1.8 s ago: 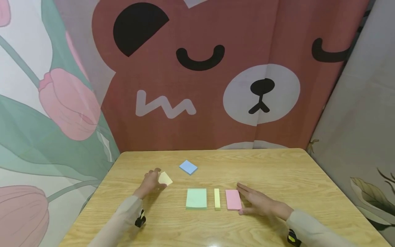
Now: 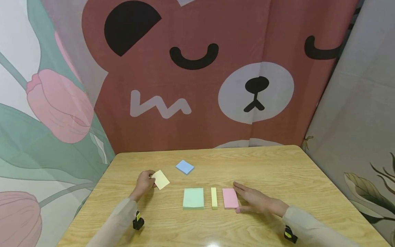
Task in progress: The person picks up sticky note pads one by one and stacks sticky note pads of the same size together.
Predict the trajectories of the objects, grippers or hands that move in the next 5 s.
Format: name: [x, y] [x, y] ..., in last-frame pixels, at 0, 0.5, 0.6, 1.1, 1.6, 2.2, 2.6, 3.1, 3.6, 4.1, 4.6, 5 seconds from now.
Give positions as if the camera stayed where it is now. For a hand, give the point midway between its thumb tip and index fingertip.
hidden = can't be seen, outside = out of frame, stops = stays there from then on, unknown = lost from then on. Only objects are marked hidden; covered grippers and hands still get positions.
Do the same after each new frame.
yellow rectangular sticky note pad: [160, 180] [161, 180] [161, 180] [162, 180] [166, 179] [175, 180] [183, 180] [195, 181] [205, 183] [216, 188] [222, 190] [223, 192]
left hand: [155, 177] [155, 176] [155, 176] [156, 176] [161, 175] [171, 175] [180, 174] [192, 174] [203, 176] [213, 180] [220, 182] [222, 184]

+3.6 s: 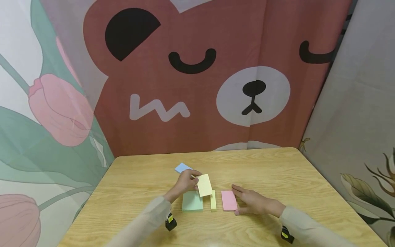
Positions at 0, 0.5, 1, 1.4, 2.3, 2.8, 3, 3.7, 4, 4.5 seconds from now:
yellow rectangular sticky note pad: [204, 185] [215, 190] [221, 192] [222, 194] [229, 196] [229, 198] stops
left hand: [202, 178] [212, 182] [219, 184] [221, 186] [227, 188] [228, 190] [227, 190] [227, 193] [227, 193] [227, 188]

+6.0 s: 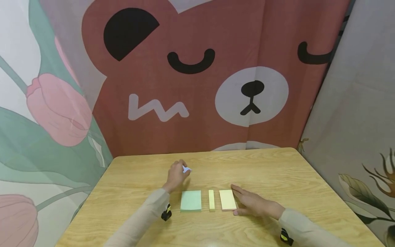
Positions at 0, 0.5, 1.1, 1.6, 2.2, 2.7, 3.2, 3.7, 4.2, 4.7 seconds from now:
left hand: [190, 169] [185, 171] [181, 169] [184, 171] [184, 170] [183, 170] [184, 170] [183, 171] [177, 168] [177, 167]

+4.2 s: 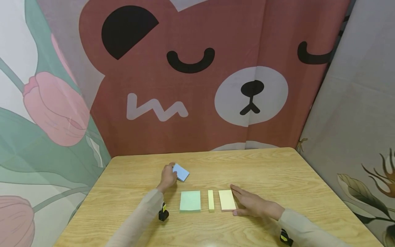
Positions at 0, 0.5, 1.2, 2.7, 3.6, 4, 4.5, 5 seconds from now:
blue sticky note pad: [181, 172] [181, 172] [182, 172] [197, 173] [214, 182] [218, 186] [222, 190] [226, 193]
left hand: [176, 168] [176, 167] [177, 167] [193, 167] [211, 173] [216, 177] [221, 180] [225, 184]

